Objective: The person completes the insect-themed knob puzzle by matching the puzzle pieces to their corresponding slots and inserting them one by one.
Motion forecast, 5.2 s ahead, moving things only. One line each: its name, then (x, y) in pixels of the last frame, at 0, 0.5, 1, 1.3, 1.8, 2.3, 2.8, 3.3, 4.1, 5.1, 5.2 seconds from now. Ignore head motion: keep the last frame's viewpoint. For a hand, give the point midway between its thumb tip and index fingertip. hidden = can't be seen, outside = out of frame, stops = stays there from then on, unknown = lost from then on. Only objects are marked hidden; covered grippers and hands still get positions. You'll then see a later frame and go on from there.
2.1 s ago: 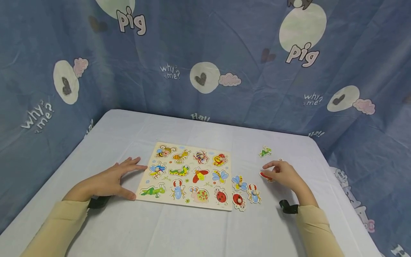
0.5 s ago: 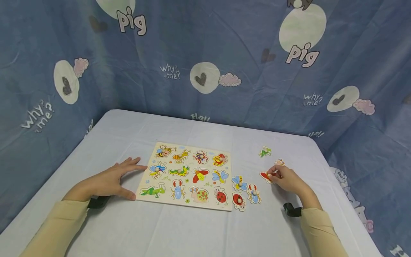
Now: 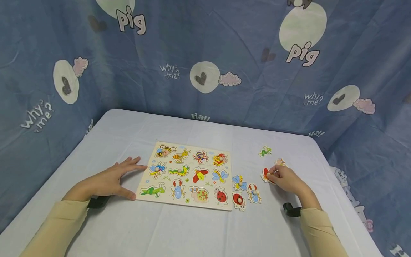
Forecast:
red-winged firefly puzzle piece: (268, 174) (268, 176) (267, 178) (268, 178) (269, 177) (264, 174) (249, 171) (232, 170) (210, 172) (199, 175) (198, 175)
right hand: (261, 176) (260, 177) (259, 176) (260, 177) (262, 176) (258, 173) (244, 170) (228, 168) (205, 170) (195, 172) (194, 172)

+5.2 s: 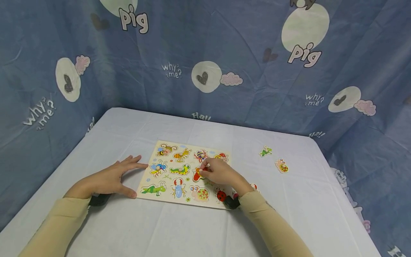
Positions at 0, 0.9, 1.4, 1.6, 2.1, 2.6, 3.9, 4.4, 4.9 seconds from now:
blue-winged dragonfly puzzle piece: (239, 183) (239, 183) (239, 183) (239, 183) (239, 183) (239, 183) (240, 178) (236, 174) (226, 174)
right hand: (195, 172) (195, 173) (204, 163) (209, 161) (220, 159) (230, 170) (236, 180) (233, 177) (223, 176)

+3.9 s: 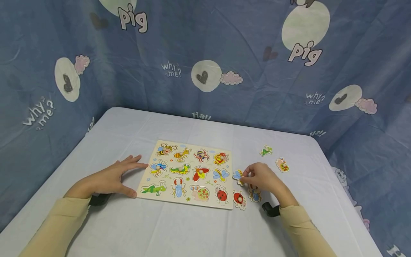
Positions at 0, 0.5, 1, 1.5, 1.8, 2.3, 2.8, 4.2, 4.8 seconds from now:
blue-winged dragonfly puzzle piece: (240, 177) (237, 174) (226, 173) (219, 175) stops
right hand: (236, 179) (233, 176) (223, 175) (216, 176) (216, 176) (216, 177) (218, 173) (260, 149) (259, 150)

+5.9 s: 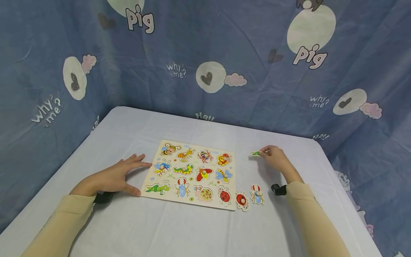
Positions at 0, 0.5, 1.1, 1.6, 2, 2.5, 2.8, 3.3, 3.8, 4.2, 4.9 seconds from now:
green grasshopper puzzle piece: (257, 153) (242, 155) (226, 157) (213, 161) (203, 165) (191, 171) (184, 174) (169, 180) (157, 187) (154, 188) (153, 188)
right hand: (253, 152) (239, 153) (223, 156) (210, 160) (200, 163) (189, 169) (182, 173) (168, 179) (157, 186) (153, 188) (153, 188)

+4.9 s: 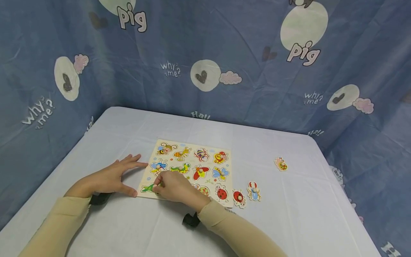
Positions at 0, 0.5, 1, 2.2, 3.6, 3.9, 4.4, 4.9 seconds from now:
blue stag beetle puzzle piece: (254, 191) (254, 191) (254, 191) hidden (253, 191) (253, 191) (251, 189) (235, 185)
right hand: (150, 188) (151, 188) (168, 182) (225, 180) (247, 191) (247, 191) (245, 188) (229, 183)

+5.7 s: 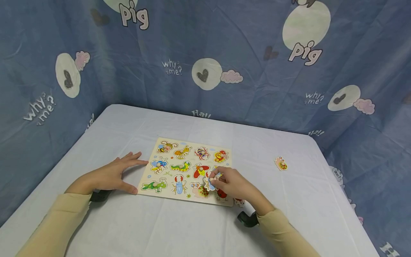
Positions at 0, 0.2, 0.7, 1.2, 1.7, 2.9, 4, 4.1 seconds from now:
blue stag beetle puzzle piece: (211, 182) (206, 182) (196, 184) (189, 186) (183, 187) (179, 186) stops
right hand: (204, 181) (199, 181) (190, 183) (184, 185) (178, 186) (173, 184) (174, 184) (176, 182)

